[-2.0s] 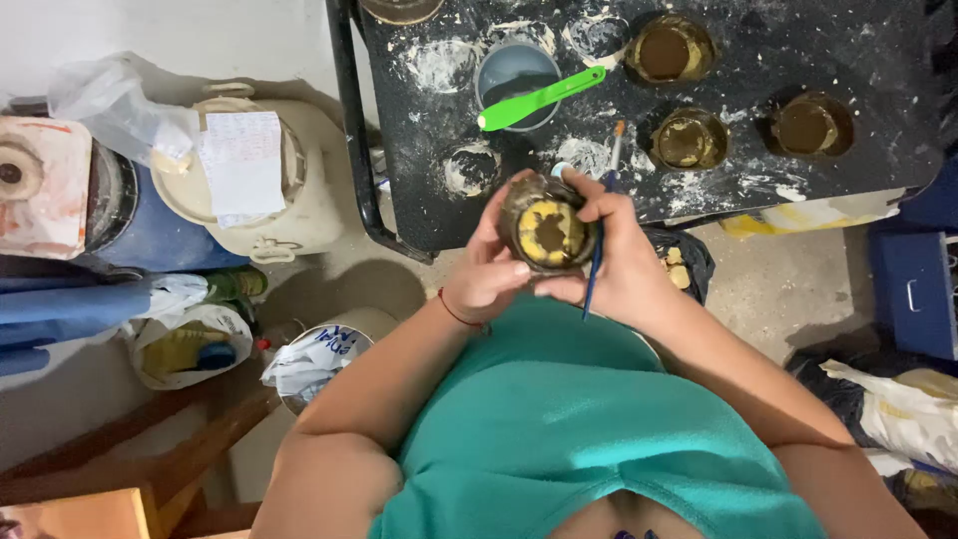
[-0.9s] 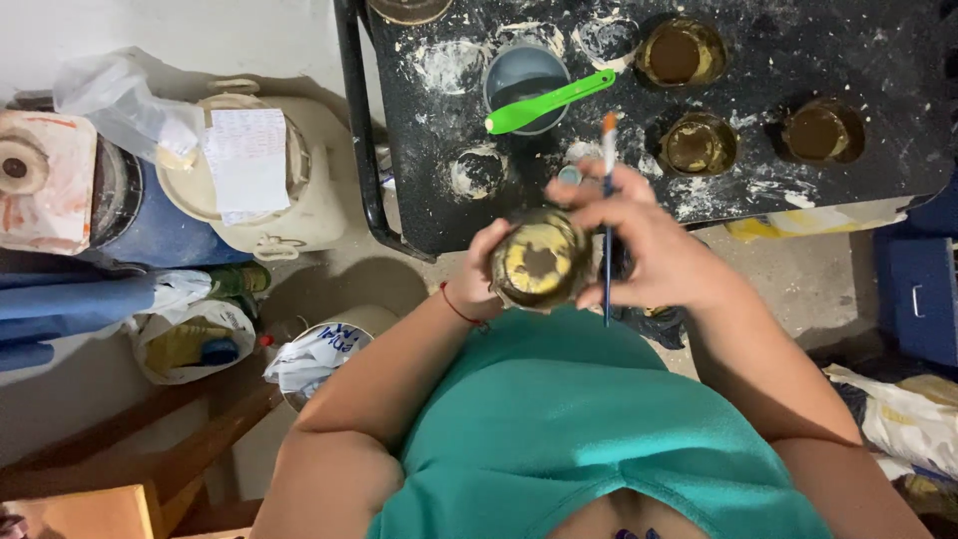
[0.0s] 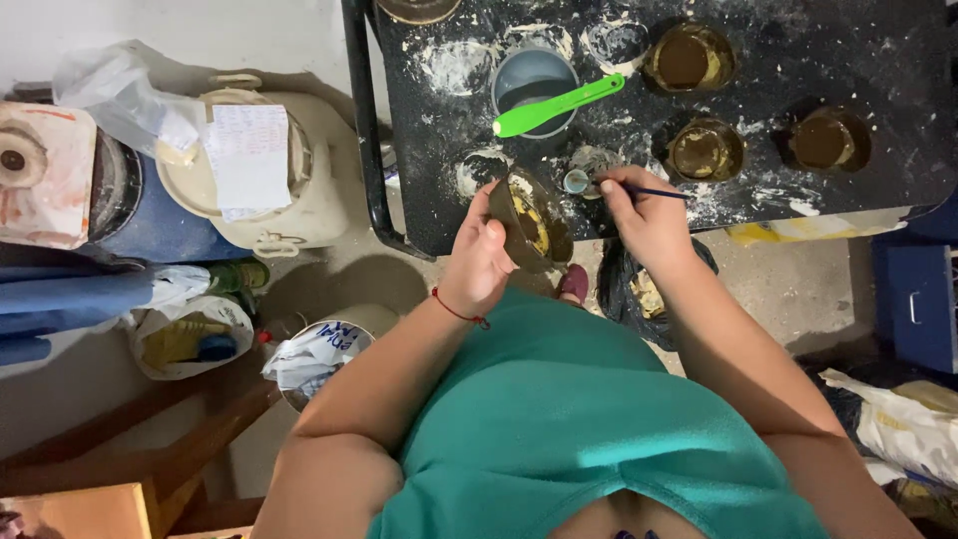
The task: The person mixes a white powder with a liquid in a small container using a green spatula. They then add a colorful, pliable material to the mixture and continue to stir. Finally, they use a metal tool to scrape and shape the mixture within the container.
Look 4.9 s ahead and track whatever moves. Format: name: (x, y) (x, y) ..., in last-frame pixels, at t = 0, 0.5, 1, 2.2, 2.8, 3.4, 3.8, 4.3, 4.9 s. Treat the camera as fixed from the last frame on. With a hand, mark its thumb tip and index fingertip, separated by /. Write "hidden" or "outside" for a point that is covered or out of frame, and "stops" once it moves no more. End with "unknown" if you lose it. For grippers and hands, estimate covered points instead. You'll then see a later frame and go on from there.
brass dental flask with yellow plaster: (530, 220) (538, 224) (536, 228) (542, 224) (584, 242) (687, 215) (802, 63) (791, 51) (797, 59)
blue paintbrush: (636, 189) (648, 246) (650, 234) (664, 262) (641, 237) (717, 207) (835, 56) (828, 44) (694, 120)
small light blue cap: (575, 181) (575, 181) (575, 181) (575, 181) (575, 181) (575, 181) (575, 181) (575, 181) (489, 276)
left hand: (492, 218)/(516, 182) (499, 216)/(511, 197) (502, 207)/(535, 193) (548, 265)/(527, 176) (575, 293)/(556, 194) (667, 278)/(648, 185) (630, 270)/(625, 233) (579, 209)/(537, 175) (499, 285)/(477, 265)
right hand: (609, 184)/(603, 179) (597, 229)/(594, 241) (604, 227)/(600, 240) (607, 247)/(609, 257) (573, 305)/(623, 232) (681, 263)/(701, 202) (798, 113)/(828, 49) (792, 99)/(820, 39) (700, 162)/(655, 127)

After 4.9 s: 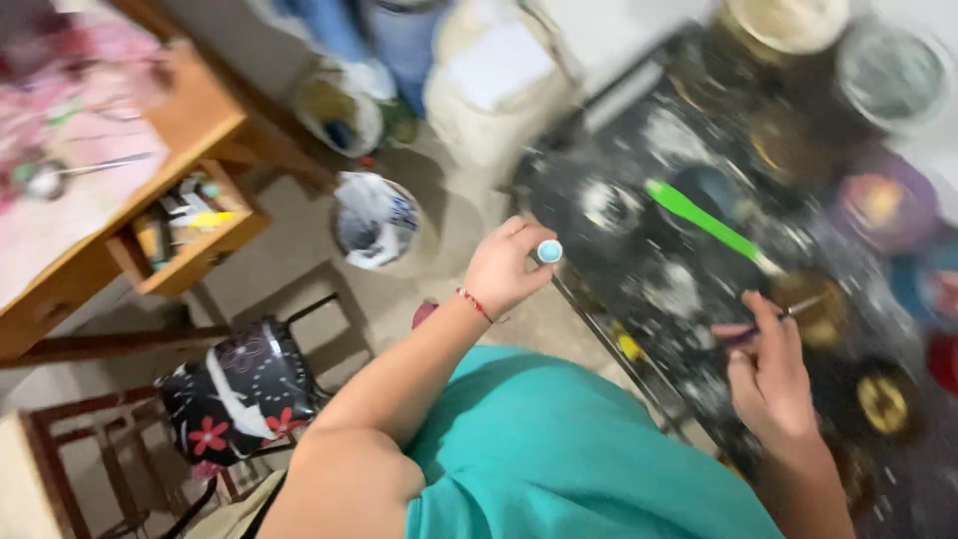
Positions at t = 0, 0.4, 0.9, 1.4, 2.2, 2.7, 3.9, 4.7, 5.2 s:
blue paintbrush: (772, 319) (463, 180) (236, 166) (207, 227) hidden hidden hidden hidden hidden
small light blue cap: (549, 252) (106, 170) hidden hidden hidden hidden hidden hidden hidden
green spatula: (704, 222) (704, 222) (704, 222) (704, 222) (704, 222) (704, 222) (709, 221) (780, 534) outside
gray rubber mixing bowl: (699, 202) (699, 202) (699, 202) (699, 202) (699, 202) (699, 202) (708, 210) (830, 511) outside
small wooden tool drawer: (186, 228) (186, 228) (186, 228) (186, 228) (192, 223) hidden (277, 187) hidden hidden
left hand: (547, 265)/(551, 240) (129, 182)/(103, 155) unknown
right hand: (745, 348)/(745, 296) (457, 212)/(473, 209) (244, 184)/(246, 169) (221, 221)/(214, 219) (339, 202)/(339, 201) (337, 226)/(319, 194) (707, 250)/(723, 252) (746, 516)/(763, 517) outside

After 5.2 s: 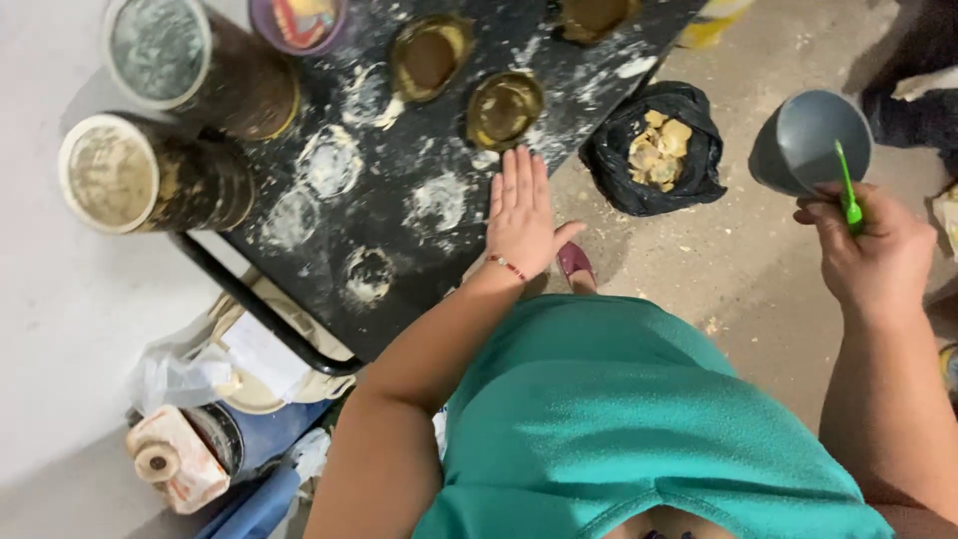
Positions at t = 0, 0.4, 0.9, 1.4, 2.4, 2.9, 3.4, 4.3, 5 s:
green spatula: (847, 187) (910, 156) (867, 111) (889, 91) (441, 182) (464, 190) (464, 190) (464, 190) hidden
gray rubber mixing bowl: (816, 144) (848, 138) (828, 83) (821, 96) (399, 197) (410, 204) (410, 204) hidden hidden
white-rimmed powder canister: (150, 174) (150, 174) (150, 174) (150, 174) (150, 174) (150, 174) (160, 195) (866, 176) outside
left hand: (590, 225)/(541, 155) (696, 159)/(704, 124) (695, 144)/(673, 141) (603, 213)/(605, 199) (416, 291)/(404, 278) (334, 277)/(323, 259) (178, 224)/(155, 243) (883, 240)/(875, 212) outside
right hand: (818, 199)/(819, 192) (859, 184)/(851, 180) (855, 106)/(835, 112) (859, 97)/(840, 115) (459, 201)/(449, 174) (505, 196)/(492, 157) (561, 210)/(556, 192) outside outside

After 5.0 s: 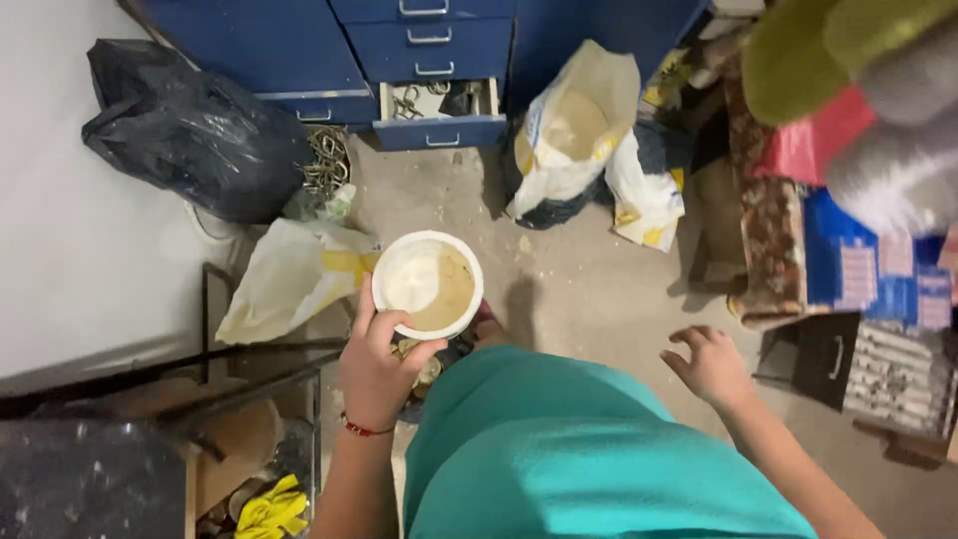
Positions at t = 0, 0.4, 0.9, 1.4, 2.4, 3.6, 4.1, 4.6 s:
white-rimmed powder canister: (427, 286) (437, 185) (515, 153) (522, 146) (537, 155) (546, 118) (592, 72) (625, 41)
cut plastic bottle scoop: hidden hidden hidden hidden hidden (593, 118) (625, 37) outside
left hand: (444, 339)/(408, 329) (450, 224)/(419, 212) (530, 176)/(506, 180) (532, 170)/(516, 168) (541, 180)/(529, 176) (550, 149)/(531, 134) (599, 113)/(579, 94) (638, 91)/(610, 76)
right hand: (663, 353)/(672, 340) (605, 178)/(609, 177) (583, 164)/(568, 153) (561, 181)/(557, 166) (556, 206)/(550, 189) (591, 117)/(607, 106) (627, 63)/(652, 32) (650, 33)/(657, 36)

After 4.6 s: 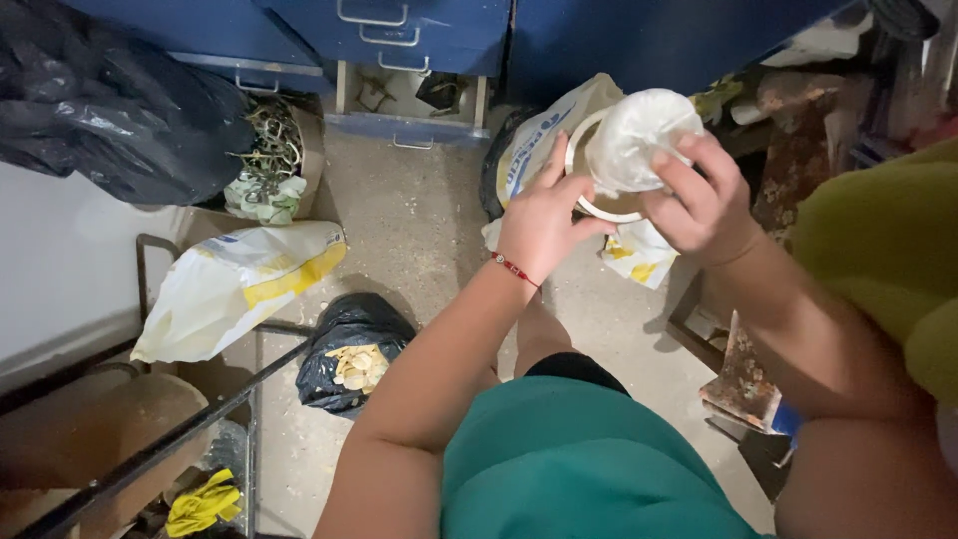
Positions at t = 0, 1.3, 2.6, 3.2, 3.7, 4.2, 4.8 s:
white-rimmed powder canister: (611, 165) (525, 252) (505, 255) (520, 184) (614, 154) (667, 184) (532, 239)
cut plastic bottle scoop: (642, 141) (611, 152) hidden (611, 146) (655, 126) (814, 120) (648, 117)
left hand: (612, 232)/(583, 200) (521, 297)/(497, 283) (502, 285)/(486, 277) (518, 231)/(497, 211) (616, 227)/(582, 193) (642, 260)/(605, 227) (520, 306)/(497, 290)
right hand: (634, 191)/(643, 194) (606, 184)/(629, 130) (543, 190)/(539, 179) (625, 149)/(641, 114) (658, 181)/(659, 181) (753, 206)/(782, 219) (650, 160)/(677, 132)

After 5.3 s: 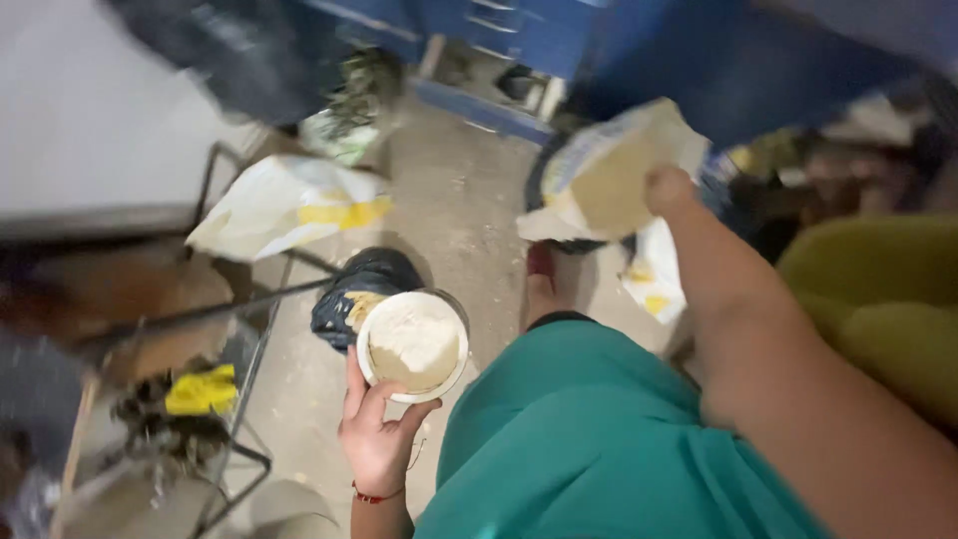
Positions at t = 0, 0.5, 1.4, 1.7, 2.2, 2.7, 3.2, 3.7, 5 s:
white-rimmed powder canister: (412, 346) outside outside outside outside outside outside outside outside
left hand: (434, 403)/(405, 396) outside outside outside outside outside outside outside outside
right hand: (653, 197)/(655, 193) (520, 254)/(516, 240) outside outside outside outside outside outside outside

